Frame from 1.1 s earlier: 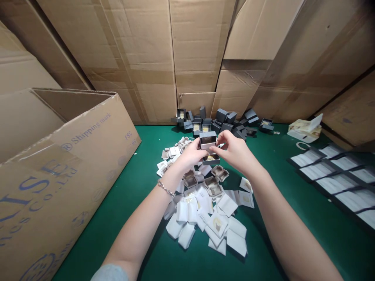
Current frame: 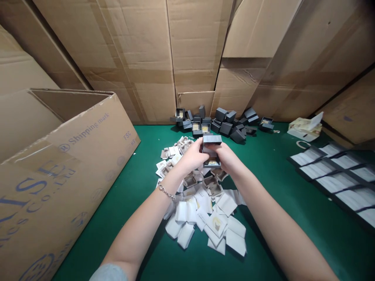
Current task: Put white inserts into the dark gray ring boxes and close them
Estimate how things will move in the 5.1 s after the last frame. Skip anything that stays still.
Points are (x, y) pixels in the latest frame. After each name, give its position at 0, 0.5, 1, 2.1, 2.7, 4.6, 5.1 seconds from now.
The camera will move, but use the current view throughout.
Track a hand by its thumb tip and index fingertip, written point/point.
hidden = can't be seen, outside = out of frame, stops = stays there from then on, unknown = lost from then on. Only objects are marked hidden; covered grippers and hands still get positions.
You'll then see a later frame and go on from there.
dark gray ring box: (212, 150) (211, 150) (201, 141) (198, 152) (194, 152) stops
thin white liner strip: (212, 154) (207, 147) (202, 141) hidden hidden hidden hidden
white ring cushion insert: (213, 187) (213, 187) (213, 187) (214, 183) (213, 150) (235, 129) (233, 129)
left hand: (207, 158)/(214, 141) (210, 158)/(214, 138) (203, 147)/(201, 132) (197, 149)/(196, 144) (192, 148)/(190, 143) unknown
right hand: (204, 145)/(202, 143) (205, 145)/(202, 143) (212, 136)/(202, 137) (215, 172)/(210, 175) (217, 151)/(214, 153) (236, 128)/(237, 127) (236, 129)/(235, 127)

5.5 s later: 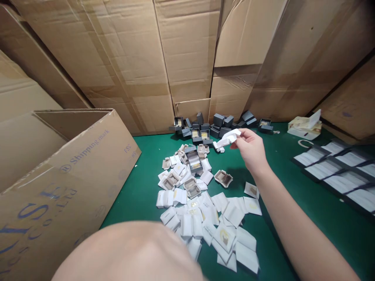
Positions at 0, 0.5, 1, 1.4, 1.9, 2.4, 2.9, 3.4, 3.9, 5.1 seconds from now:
white ring cushion insert: (228, 139) (214, 150) (202, 143) (204, 144) (212, 143) (212, 145) (206, 153) (205, 156) (206, 158) (215, 154)
right hand: (231, 136)/(231, 135) (218, 145)/(217, 143) (218, 149)/(207, 141) (207, 151)/(206, 146) (208, 154)/(211, 149) (214, 155)/(215, 145) (214, 162)/(208, 150) (211, 163)/(202, 148) (209, 164)/(199, 150) (221, 158)/(210, 144)

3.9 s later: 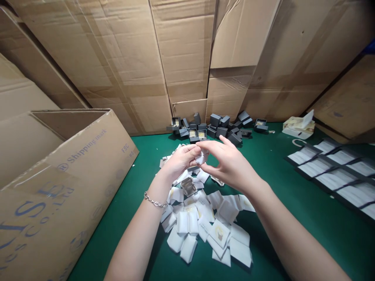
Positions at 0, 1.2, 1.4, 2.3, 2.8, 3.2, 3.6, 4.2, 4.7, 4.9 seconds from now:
dark gray ring box: hidden hidden hidden (189, 155) (190, 151) (198, 148) (201, 143) (200, 141) stops
white ring cushion insert: (200, 156) (210, 152) (207, 150) (208, 144) (209, 143) (212, 141) (209, 138) (206, 141) stops
left hand: (201, 147)/(205, 154) (208, 148)/(208, 148) (203, 148)/(205, 149) (202, 165)/(189, 168) (191, 159)/(186, 153) (200, 153)/(196, 144) (205, 153)/(200, 149) (201, 154)/(199, 152) stops
right hand: (204, 162)/(194, 149) (214, 156)/(205, 143) (207, 157)/(202, 143) (207, 147)/(207, 140) (207, 146)/(207, 139) (208, 143)/(210, 135) (205, 146)/(210, 133) (202, 148)/(206, 135) stops

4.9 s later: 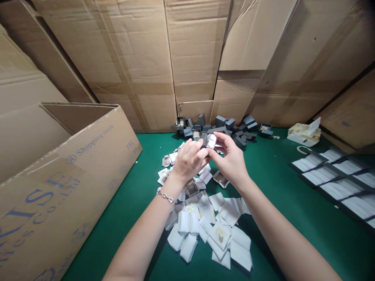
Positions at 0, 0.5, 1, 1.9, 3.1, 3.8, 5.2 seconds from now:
dark gray ring box: (206, 140) (210, 137) (210, 140) (211, 150) (210, 149) (213, 153) (216, 136)
left hand: (207, 155)/(206, 155) (210, 154)/(204, 154) (211, 156)/(207, 153) (215, 160)/(210, 154) (217, 159)/(208, 152) (216, 161)/(212, 155) (214, 158)/(203, 144)
right hand: (207, 149)/(211, 135) (207, 149)/(209, 133) (208, 147)/(206, 137) (214, 145)/(208, 145) (214, 147)/(210, 141) (214, 147)/(211, 149) (230, 138)/(232, 127)

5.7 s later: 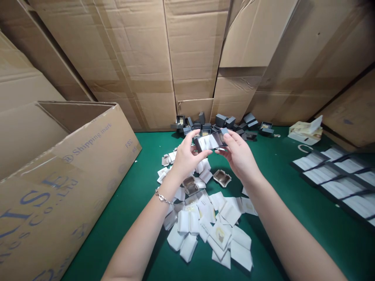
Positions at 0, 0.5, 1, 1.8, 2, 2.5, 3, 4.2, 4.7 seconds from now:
dark gray ring box: (211, 140) (200, 140) (184, 133) (173, 133) (178, 132) (196, 143) (200, 146) (210, 148) (213, 146)
white ring cushion insert: (205, 143) (189, 141) (173, 136) (173, 140) (176, 139) (194, 143) hidden hidden hidden
white lid pad insert: hidden hidden hidden hidden (203, 181) (213, 143) (210, 145) (216, 147) (217, 146)
left hand: (210, 150)/(201, 132) (200, 138)/(199, 136) (180, 128)/(182, 130) (171, 133)/(174, 132) (175, 135)/(175, 135) (199, 144)/(191, 136) (208, 148)/(200, 139) (214, 155)/(207, 142) (217, 154)/(209, 141)
right hand: (224, 133)/(219, 130) (208, 147)/(213, 129) (206, 157)/(206, 153) (205, 187)/(201, 181) (204, 180)/(205, 181) (216, 145)/(218, 149) (213, 147)/(214, 152) (214, 144)/(226, 153) (217, 147)/(214, 137)

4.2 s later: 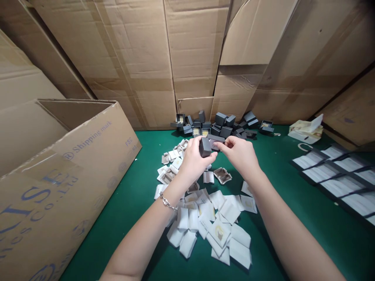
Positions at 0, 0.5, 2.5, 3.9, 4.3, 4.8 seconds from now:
dark gray ring box: (209, 145) (213, 144) hidden (292, 164) stops
white lid pad insert: (215, 144) (216, 144) hidden (298, 162) stops
dark gray ring box: hidden hidden hidden (230, 144) (211, 144) (194, 140)
dark gray ring box: hidden hidden hidden (229, 153) (215, 156) (210, 156)
left hand: (213, 153)/(207, 140) (217, 152)/(209, 139) (202, 173)/(202, 161) (207, 170)/(205, 163) (209, 145)/(203, 142) (188, 133)/(195, 132)
right hand: (214, 142)/(226, 151) (217, 145)/(214, 135) unknown

